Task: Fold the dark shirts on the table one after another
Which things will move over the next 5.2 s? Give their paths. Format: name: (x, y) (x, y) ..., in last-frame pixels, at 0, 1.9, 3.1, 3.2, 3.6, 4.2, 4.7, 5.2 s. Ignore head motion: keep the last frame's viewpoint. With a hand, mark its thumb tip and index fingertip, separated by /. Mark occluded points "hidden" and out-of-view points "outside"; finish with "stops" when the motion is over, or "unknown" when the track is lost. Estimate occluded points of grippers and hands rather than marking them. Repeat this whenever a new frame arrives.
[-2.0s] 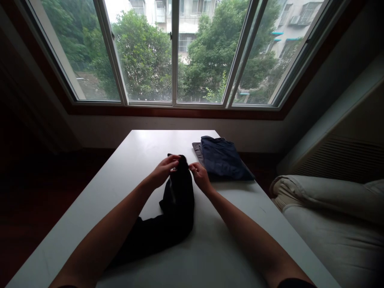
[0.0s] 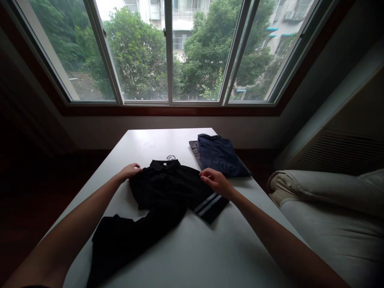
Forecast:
black polo shirt: (161, 212) (150, 193) (160, 206) (159, 205) (156, 203) (152, 202) (151, 205) (151, 206)
right hand: (202, 178)/(201, 179) (248, 47)/(256, 48) (172, 165)/(174, 157) (173, 163)/(174, 156) (178, 160)/(179, 157) (200, 154)/(202, 154) (192, 144)/(192, 147) (171, 157)/(171, 160)

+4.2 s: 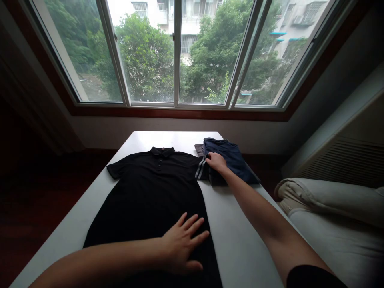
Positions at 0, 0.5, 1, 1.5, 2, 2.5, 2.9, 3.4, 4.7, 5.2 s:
black polo shirt: (158, 206) (157, 209) (157, 210) (156, 209) (154, 215) (157, 213) (155, 216) (153, 228) (157, 225) (157, 213)
left hand: (205, 268)/(211, 230) outside/(229, 258) (204, 272)/(212, 241) (204, 282)/(214, 247) (113, 171)/(107, 169) (110, 164)/(108, 165) (110, 191)/(106, 188) (91, 260)/(92, 256) (80, 215)/(77, 221) (121, 163)/(113, 164)
right hand: (208, 159)/(209, 159) (200, 148)/(200, 151) (178, 160)/(178, 163) (173, 170)/(175, 160) (175, 168)/(175, 163) (179, 167)/(179, 166) (179, 169)/(179, 165) stops

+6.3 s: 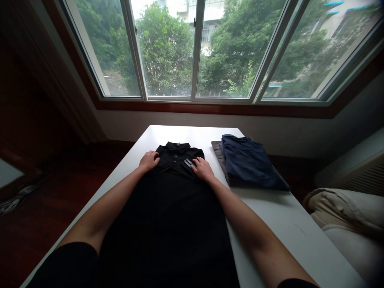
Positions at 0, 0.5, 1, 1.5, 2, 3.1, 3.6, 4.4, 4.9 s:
black polo shirt: (169, 210) (173, 208) (172, 206) (173, 208) (170, 201) (161, 207) (156, 205) (149, 200) (154, 200)
left hand: (159, 158)/(159, 156) (165, 158)/(160, 152) (169, 159)/(165, 151) (168, 157)/(165, 151) (210, 227)/(214, 218) (191, 261)/(186, 268) (142, 265)/(144, 263) (132, 229)/(137, 220) (148, 275)/(159, 240)
right hand: (192, 166)/(193, 160) (189, 171)/(190, 162) (187, 167)/(189, 159) (187, 163)/(190, 157) (198, 149)/(200, 148) (203, 147)/(203, 145) (198, 138)/(199, 138) (170, 157)/(171, 152) (183, 158)/(189, 154)

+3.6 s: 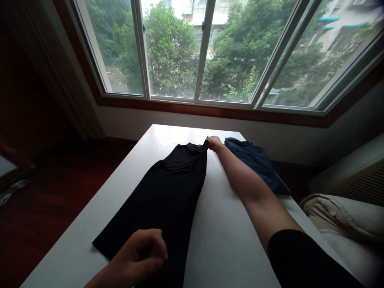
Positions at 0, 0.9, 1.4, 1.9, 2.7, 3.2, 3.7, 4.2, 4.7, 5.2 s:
black polo shirt: (165, 204) (156, 198) (161, 199) (150, 196) (159, 194) (192, 192) (189, 197) (182, 205) (181, 200) (185, 199)
left hand: (162, 262)/(162, 261) (142, 227)/(146, 218) (159, 273)/(170, 239) (127, 250)/(144, 230) (175, 184)/(171, 173) (216, 189)/(211, 177) (223, 213)/(221, 194) (158, 173)/(165, 180) (157, 194)/(160, 181) (159, 204)/(153, 186)
right hand: (204, 139)/(205, 139) (175, 157)/(176, 152) (189, 158)/(194, 155) (207, 160)/(210, 156) (219, 161)/(219, 159) (247, 141)/(241, 138) (228, 149)/(217, 142) (174, 174)/(169, 165) (207, 175)/(206, 175) (208, 185)/(215, 186)

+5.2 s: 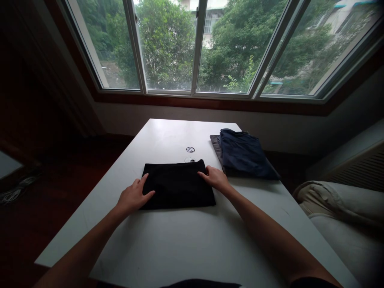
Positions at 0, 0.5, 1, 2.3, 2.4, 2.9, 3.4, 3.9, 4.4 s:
black polo shirt: (178, 186) (176, 186) (176, 184) (185, 210) (186, 212) (187, 211) (187, 208) (190, 207) (189, 205)
left hand: (153, 189)/(148, 175) (142, 189)/(138, 176) unknown
right hand: (199, 172)/(206, 173) (201, 171)/(204, 172) (201, 172)/(199, 161) (188, 191)/(187, 186) (187, 192)/(187, 186) (177, 180)/(168, 166) (178, 175)/(175, 168) (183, 172)/(184, 169) (182, 176)/(179, 160)

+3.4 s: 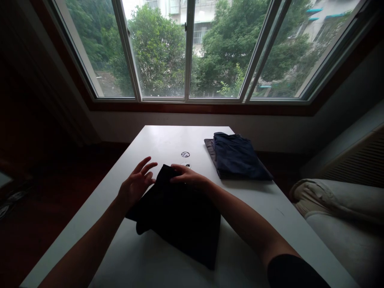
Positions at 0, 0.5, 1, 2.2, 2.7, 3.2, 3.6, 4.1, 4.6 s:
black polo shirt: (181, 214) (184, 213) (184, 211) (255, 152) (241, 156) stops
left hand: (143, 172)/(150, 158) (154, 188)/(161, 185) (156, 186)/(159, 182) (231, 83)/(240, 78) (235, 166)/(228, 153) (196, 174)/(196, 164) (183, 186)/(182, 172) stops
right hand: (171, 181)/(168, 174) (177, 178)/(177, 175) (176, 182)/(172, 166) (299, 117)/(319, 99) (243, 142)/(245, 138) (213, 164)/(211, 158) (190, 186)/(191, 173) (194, 184)/(194, 174) (198, 186)/(197, 175)

